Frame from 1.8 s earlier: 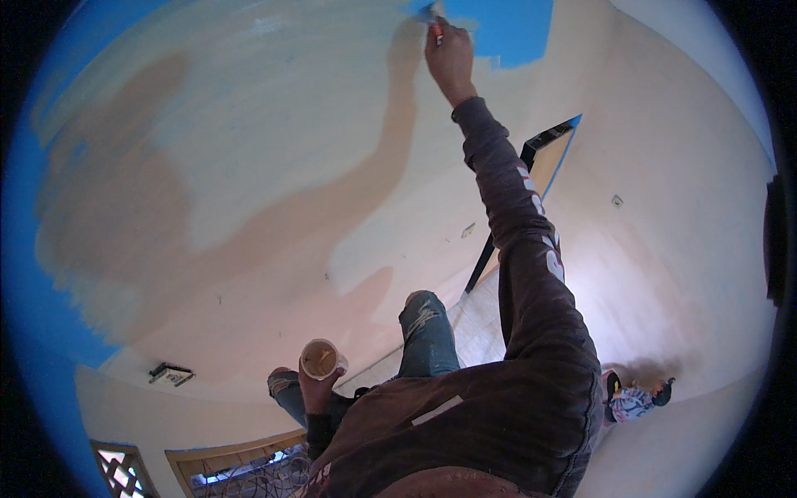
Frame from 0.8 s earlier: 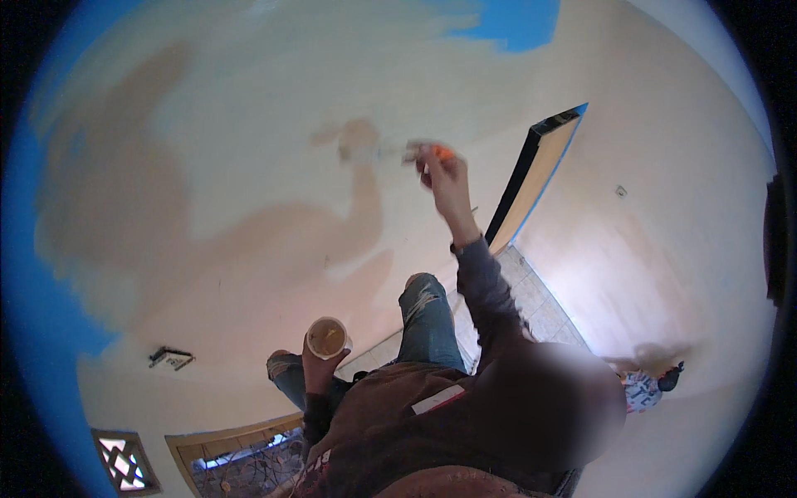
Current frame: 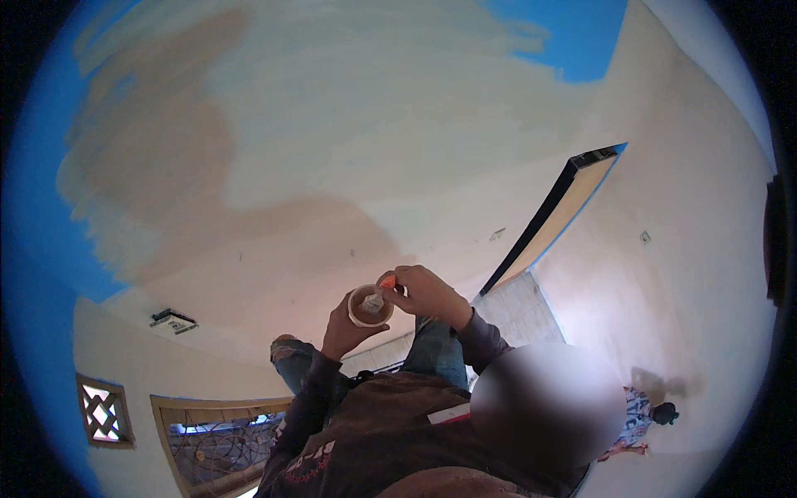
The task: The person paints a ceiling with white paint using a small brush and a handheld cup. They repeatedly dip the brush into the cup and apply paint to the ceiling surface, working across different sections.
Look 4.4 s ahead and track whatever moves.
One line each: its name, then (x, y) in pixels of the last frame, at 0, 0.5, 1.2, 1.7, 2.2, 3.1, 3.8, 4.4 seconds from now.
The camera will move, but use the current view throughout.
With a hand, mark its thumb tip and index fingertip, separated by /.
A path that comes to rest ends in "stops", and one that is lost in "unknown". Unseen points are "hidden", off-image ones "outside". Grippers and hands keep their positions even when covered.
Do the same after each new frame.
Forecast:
paintbrush with orange-tipped handle: (379, 295) (395, 278) (432, 254) (433, 257) (437, 250) (547, 103) (493, 81) (534, 79)
plastic paint cup: (370, 306) (391, 289) (397, 273) (389, 268) (392, 262) (335, 314) (334, 329) (328, 332)
left hand: (388, 326)/(368, 290) (411, 309)/(392, 270) (418, 296)/(392, 255) (410, 287)/(386, 256) (411, 278)/(388, 253) (352, 326)/(331, 305) (352, 338)/(329, 321) (346, 341)/(322, 324)
right hand: (381, 293)/(385, 287) (396, 283)/(403, 273) (462, 227)/(456, 243) (465, 242)/(462, 253) (466, 241)/(459, 251) (558, 114)/(552, 109) (491, 89)/(498, 82) (536, 85)/(539, 80)

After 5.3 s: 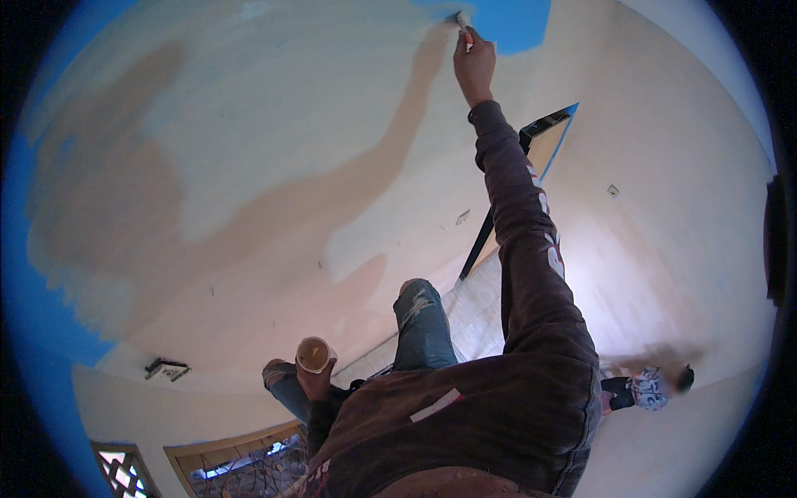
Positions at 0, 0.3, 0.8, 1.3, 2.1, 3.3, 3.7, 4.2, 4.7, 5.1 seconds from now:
paintbrush with orange-tipped handle: (464, 30) (411, 36) (478, 21) (419, 27) (472, 25) (474, 24) (478, 8) (474, 28) (467, 45) (412, 59)
right hand: (459, 34)/(464, 29) (406, 49)/(414, 36) (472, 27)/(478, 20) (417, 32)/(424, 24) (487, 26)/(477, 24) (472, 26)/(476, 23) (476, 10)/(477, 8) (479, 36)/(480, 29) (464, 49)/(468, 44) (417, 73)/(421, 59)

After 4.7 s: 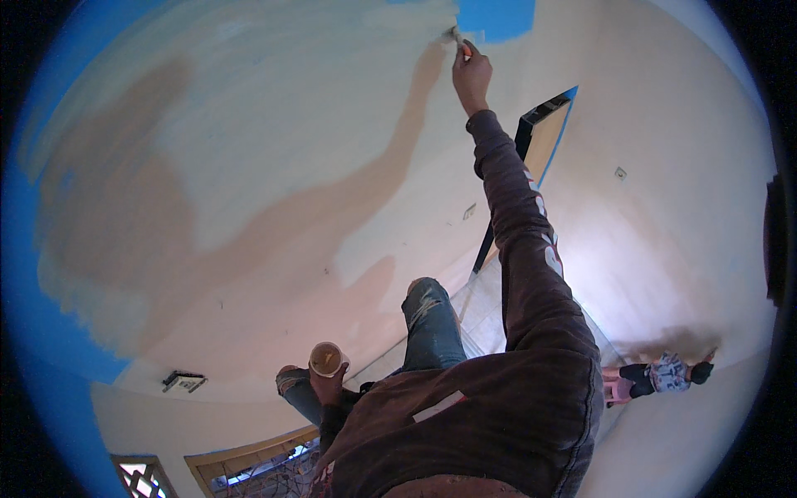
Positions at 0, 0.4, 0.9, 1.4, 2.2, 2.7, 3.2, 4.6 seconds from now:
paintbrush with orange-tipped handle: (461, 42) (407, 60) (475, 18) (399, 27) (433, 14) (396, 1) (425, 4) (458, 2)
right hand: (459, 47)/(462, 42) (413, 73)/(417, 60) (472, 19)/(476, 14) (396, 36)/(401, 24) (426, 16)/(432, 8) (410, 5)/(404, 3) (452, 4)/(440, 4) (460, 6)/(460, 2)

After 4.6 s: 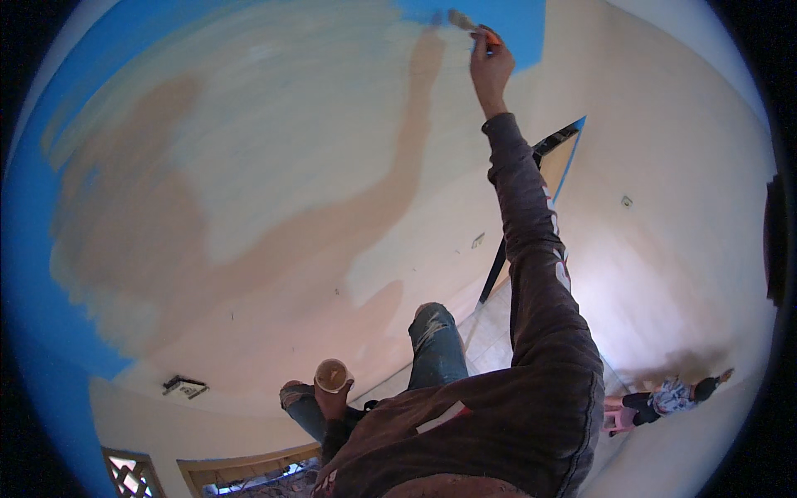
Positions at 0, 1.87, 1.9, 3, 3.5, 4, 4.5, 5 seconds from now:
paintbrush with orange-tipped handle: (474, 29) (479, 33) (476, 33) (454, 233) (486, 74) (443, 74) (476, 66) (437, 50)
right hand: (476, 33)/(476, 29) (481, 35)/(484, 34) (476, 35)/(479, 33) (479, 241)/(467, 239) (486, 83)/(491, 77) (444, 85)/(450, 75) (475, 73)/(479, 66) (434, 59)/(440, 50)

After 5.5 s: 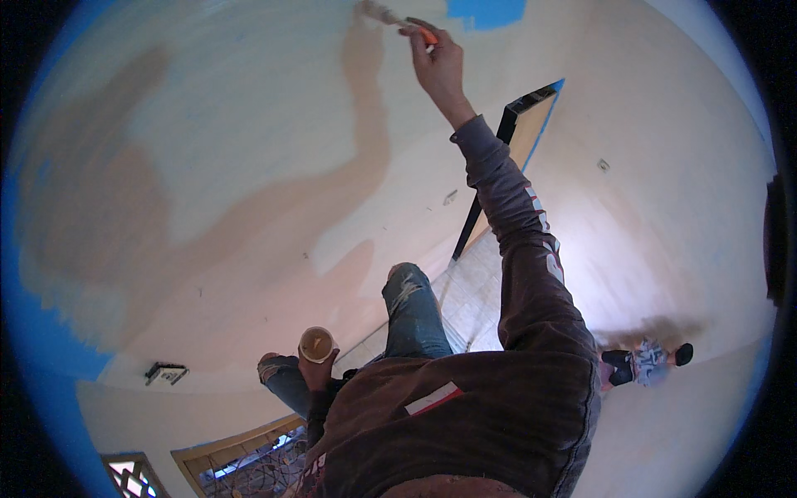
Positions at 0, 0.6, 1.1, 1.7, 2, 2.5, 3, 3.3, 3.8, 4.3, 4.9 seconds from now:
paintbrush with orange-tipped handle: (398, 22) outside outside outside outside outside outside outside outside outside outside
right hand: (410, 32)/(409, 24) outside outside outside outside outside outside (437, 1)/outside outside outside outside

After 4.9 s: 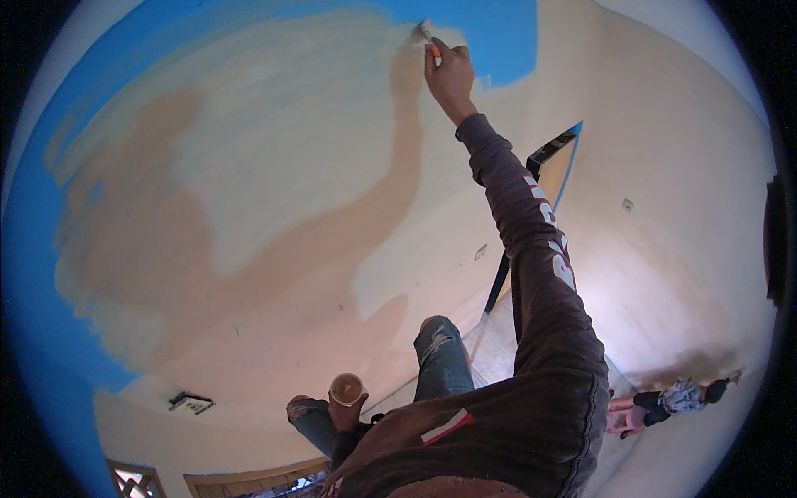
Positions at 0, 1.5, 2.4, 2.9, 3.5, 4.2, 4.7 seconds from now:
paintbrush with orange-tipped handle: (431, 41) (420, 43) (417, 363) (414, 352) (422, 345) (419, 352) (410, 360)
plastic paint cup: (346, 390) (346, 389) (357, 393) (368, 390) (374, 387) (371, 380) (364, 396)
left hand: (366, 395)/(338, 383) (366, 395)/(339, 384) (380, 400)/(351, 385) (389, 399)/(361, 383) (395, 395)/(366, 379) (391, 390)/(364, 371) (385, 403)/(358, 388)
right hand: (428, 49)/(433, 40) (419, 55)/(424, 43) (443, 349)/(433, 358) (436, 337)/(428, 347) (436, 331)/(434, 339) (440, 337)/(431, 347) (430, 343)/(421, 354)

